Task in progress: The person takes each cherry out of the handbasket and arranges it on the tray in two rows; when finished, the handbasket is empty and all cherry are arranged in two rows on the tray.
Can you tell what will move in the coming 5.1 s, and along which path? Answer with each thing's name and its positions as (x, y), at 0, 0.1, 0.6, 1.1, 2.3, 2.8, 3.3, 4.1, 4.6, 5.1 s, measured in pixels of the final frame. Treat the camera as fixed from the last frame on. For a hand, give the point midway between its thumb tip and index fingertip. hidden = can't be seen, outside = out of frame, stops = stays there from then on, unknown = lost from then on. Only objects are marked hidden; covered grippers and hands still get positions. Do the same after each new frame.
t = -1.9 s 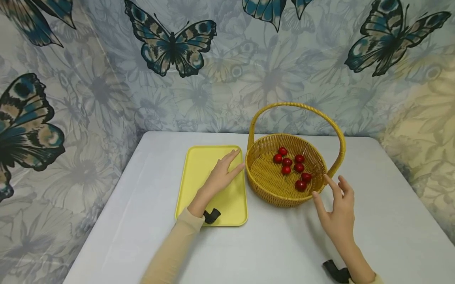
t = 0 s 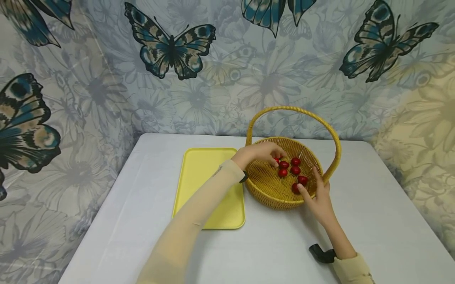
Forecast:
red cherry: (276, 160) (276, 160) (276, 160) (276, 160) (278, 163) (280, 163) (278, 163) (272, 163) (265, 164) (247, 160)
left hand: (290, 162) (292, 160) (292, 155) (286, 160) (285, 164) (286, 165) (285, 164) (279, 165) (272, 165) (253, 162)

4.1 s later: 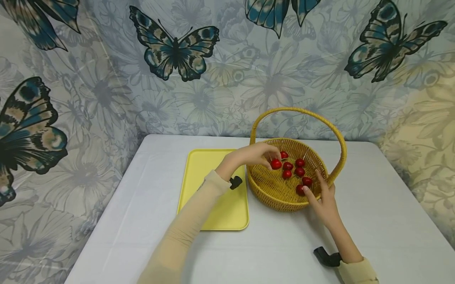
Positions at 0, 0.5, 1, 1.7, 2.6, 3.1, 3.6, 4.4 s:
red cherry: (276, 164) (269, 165) (251, 161) (220, 163) (202, 168) (201, 170) (200, 170) (205, 170)
left hand: (283, 166) (276, 166) (257, 163) (227, 164) (209, 169) stops

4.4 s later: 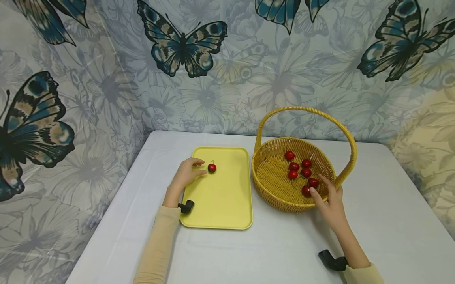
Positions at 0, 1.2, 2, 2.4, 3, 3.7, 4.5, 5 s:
left hand: (211, 167) (246, 161) (291, 154) (300, 151) (297, 150) (297, 156) stops

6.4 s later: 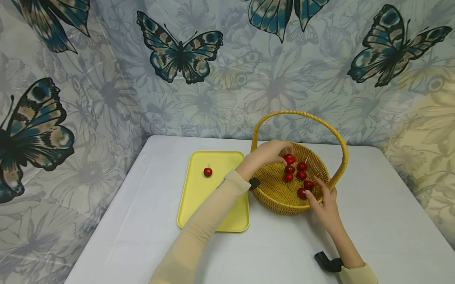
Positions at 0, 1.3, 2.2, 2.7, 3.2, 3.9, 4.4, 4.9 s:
red cherry: (289, 159) (260, 166) (227, 165) (219, 168) (215, 169) stops
left hand: (297, 160) (267, 167) (234, 166) (225, 170) (221, 171) (221, 171) (221, 172) (222, 167)

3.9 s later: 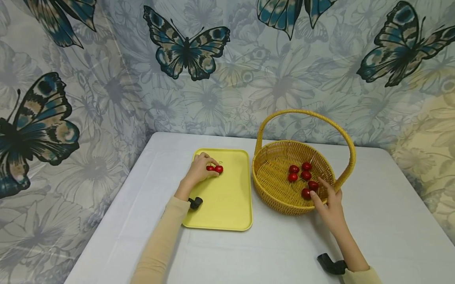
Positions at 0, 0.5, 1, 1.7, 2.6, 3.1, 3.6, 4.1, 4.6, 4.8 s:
left hand: (225, 170) (225, 170) (226, 166) (249, 162) (289, 162) (303, 159) (307, 161) (303, 169) stops

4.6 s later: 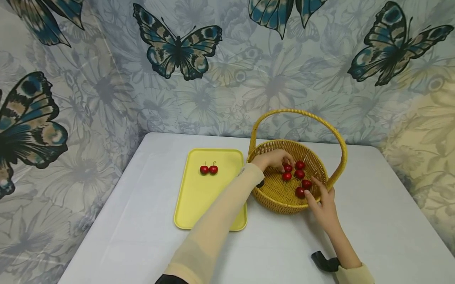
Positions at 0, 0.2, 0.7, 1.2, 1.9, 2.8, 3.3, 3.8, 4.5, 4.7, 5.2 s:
red cherry: (288, 168) (288, 168) (290, 163) (293, 159) (292, 161) (277, 166) (255, 163) (234, 164) (223, 166) stops
left hand: (296, 169) (297, 169) (299, 165) (301, 161) (301, 162) (286, 167) (264, 165) (242, 166) (231, 168) stops

